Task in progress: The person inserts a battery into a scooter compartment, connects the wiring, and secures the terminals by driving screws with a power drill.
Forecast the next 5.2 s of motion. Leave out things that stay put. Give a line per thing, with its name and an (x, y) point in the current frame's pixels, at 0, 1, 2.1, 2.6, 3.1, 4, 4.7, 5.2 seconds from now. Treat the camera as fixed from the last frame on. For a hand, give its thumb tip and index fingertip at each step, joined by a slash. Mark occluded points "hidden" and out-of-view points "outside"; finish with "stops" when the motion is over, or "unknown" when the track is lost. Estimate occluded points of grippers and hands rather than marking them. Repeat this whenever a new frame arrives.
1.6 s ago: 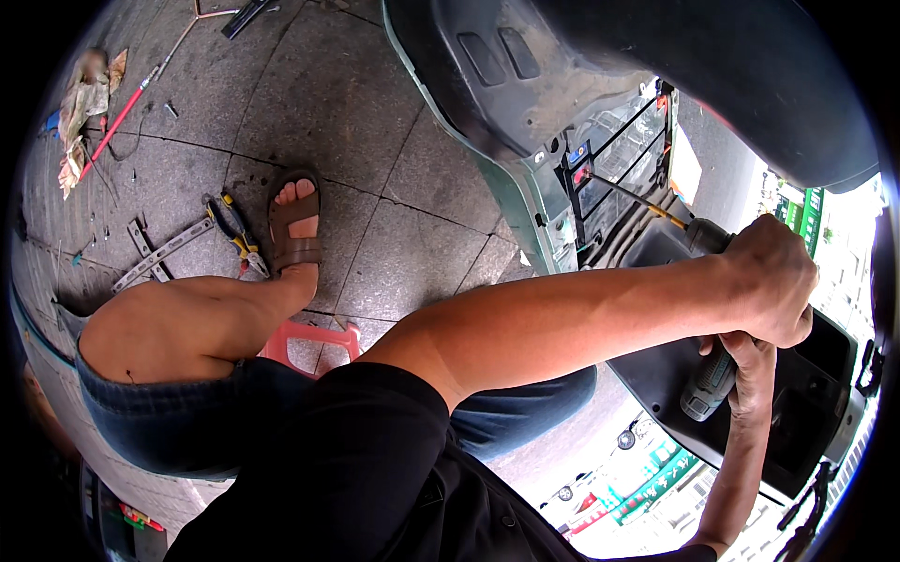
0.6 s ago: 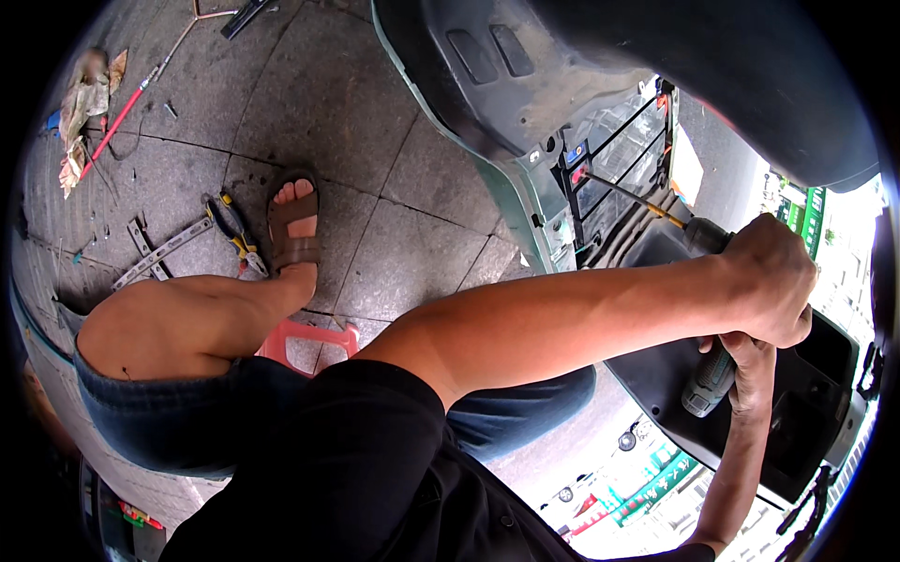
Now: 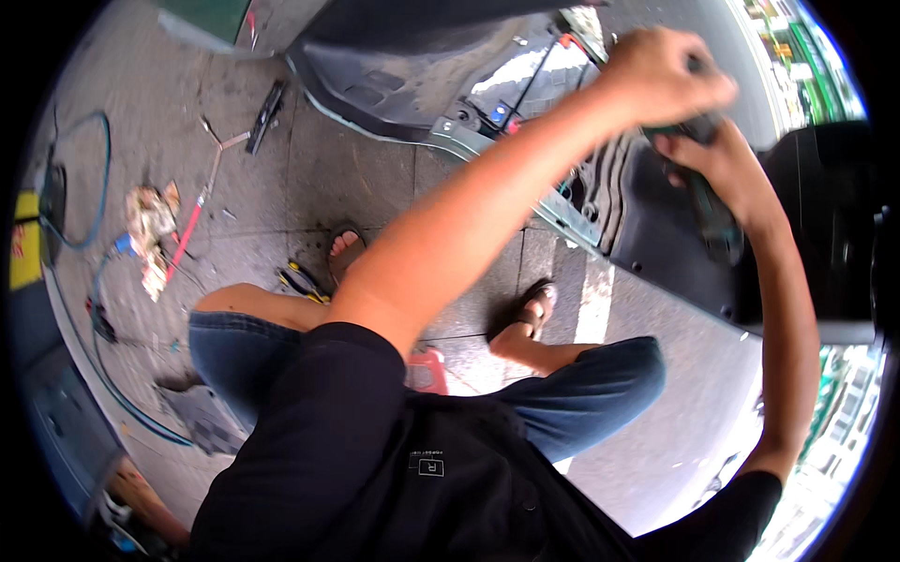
teal cordless drill: (696, 162) (668, 142) (696, 292) (708, 316) (681, 339) (668, 331) (666, 349) (664, 327)
small terminal screw: hidden (512, 116) (504, 115) (529, 69) (525, 189) (370, 160) (518, 52) (613, 147)
left hand: (724, 88)/(699, 74) (503, 116)/(516, 110) (507, 115)/(514, 104) (528, 64)/(525, 54) (427, 170)/(454, 133) (336, 155)/(360, 145) (247, 150)/(255, 137) (205, 212)/(187, 206)
right hand: (659, 142)/(662, 136) (639, 133)/(643, 137) (698, 290)/(680, 269) (708, 320)/(695, 294) (693, 349)/(663, 312) (668, 357)/(648, 303) (661, 376)/(626, 330) (663, 342)/(649, 313)

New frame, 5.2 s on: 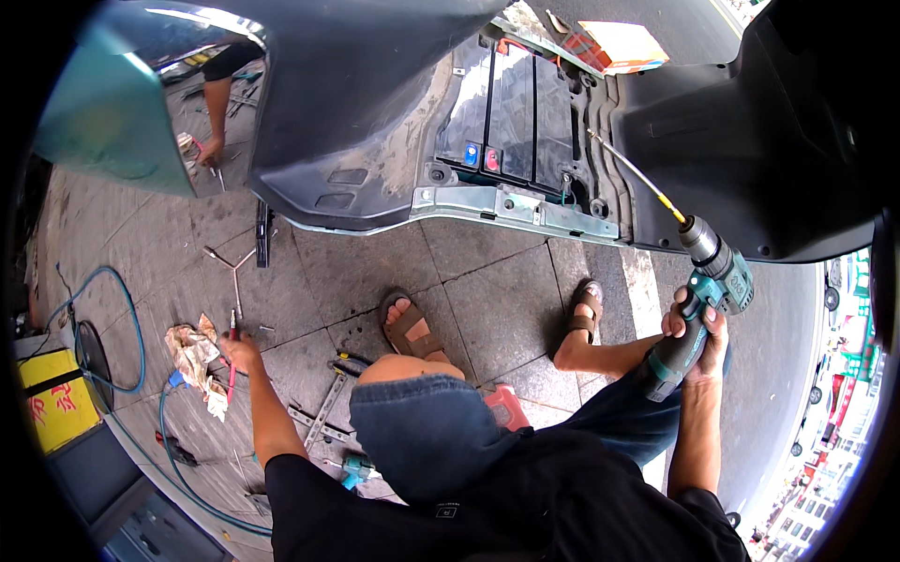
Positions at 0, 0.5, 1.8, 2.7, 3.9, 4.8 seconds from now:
teal cordless drill: (707, 292) (676, 277) (688, 312) (713, 360) (684, 350) (669, 368)
red-handled socket wrench: (232, 362) (250, 382) (264, 408) stops
short black battery cable with red cap: hidden hidden hidden hidden (471, 310) (555, 259)
small terminal screw: (591, 132) (525, 147) (556, 164) (634, 205) (639, 200) (577, 261)
left hand: (242, 331)/(223, 330) (267, 361)/(257, 357) (302, 380)/(297, 374) (311, 355)/(296, 351) (453, 285)/(456, 216) (524, 232)/(525, 222)
right hand: (710, 310)/(689, 283) (678, 293)/(656, 271) (690, 326)/(670, 300) (711, 371)/(700, 342) (684, 372)/(663, 335) (661, 393)/(652, 360)

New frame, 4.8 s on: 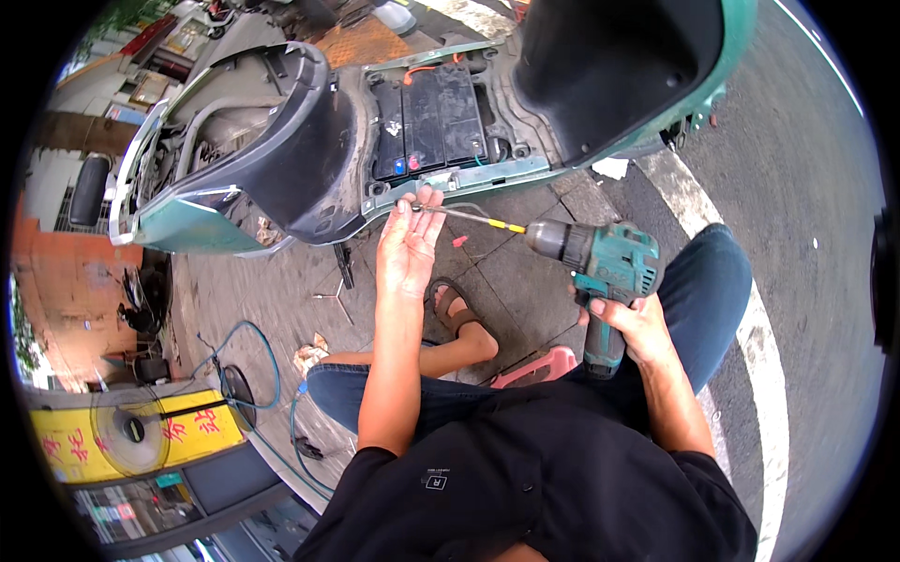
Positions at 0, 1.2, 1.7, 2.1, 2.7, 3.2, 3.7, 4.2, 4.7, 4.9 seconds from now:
teal cordless drill: (609, 274) (571, 259) (457, 113) (446, 105) (421, 84) (413, 84) (405, 88) stops
short black battery cable with red cap: (453, 211) (444, 260) (389, 187) (390, 188) (392, 190) (418, 179) stops
small terminal screw: (413, 207) (427, 209) (407, 161) stops
left hand: (402, 204)/(412, 196) (439, 214)/(430, 196) (423, 162)/(416, 149) (425, 164)/(418, 161) (423, 168)/(419, 162) (429, 165)/(419, 165) (426, 168)/(413, 169) stops
right hand: (595, 304)/(588, 270) (562, 291)/(563, 252) (453, 133)/(464, 113) (440, 122)/(452, 103) (412, 102)/(430, 92) (394, 103)/(417, 88) (384, 105)/(403, 102) stops

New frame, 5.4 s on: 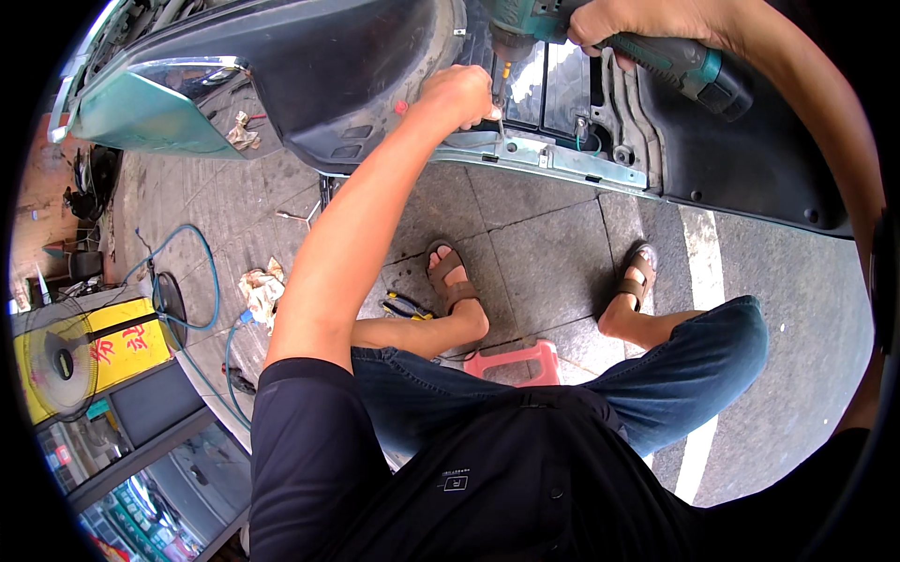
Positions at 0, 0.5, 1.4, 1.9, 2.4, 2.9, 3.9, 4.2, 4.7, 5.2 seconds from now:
teal cordless drill: (605, 31) (582, 13) (550, 11) (572, 11) (572, 15) (564, 12) (571, 15) (528, 2) outside (580, 241)
short black battery cable with red cap: (485, 126) (484, 125) (486, 123) (442, 145) (475, 137) (492, 146) (492, 146) (492, 146) (457, 144) (467, 136)
left hand: (495, 115)/(476, 111) (496, 116)/(484, 104) (490, 111)/(481, 101) (449, 123)/(433, 110) (502, 116)/(480, 101) (564, 51)/(543, 20) outside outside (457, 129)/(438, 114) (474, 128)/(468, 117)
right hand: (583, 38)/(584, 34) (588, 44)/(589, 27) (578, 37)/outside (582, 47)/(577, 15) (585, 40)/(582, 19) (602, 39)/(575, 17) (626, 35)/(622, 23) (569, 26)/outside (649, 10)/outside (581, 260)/(582, 230)

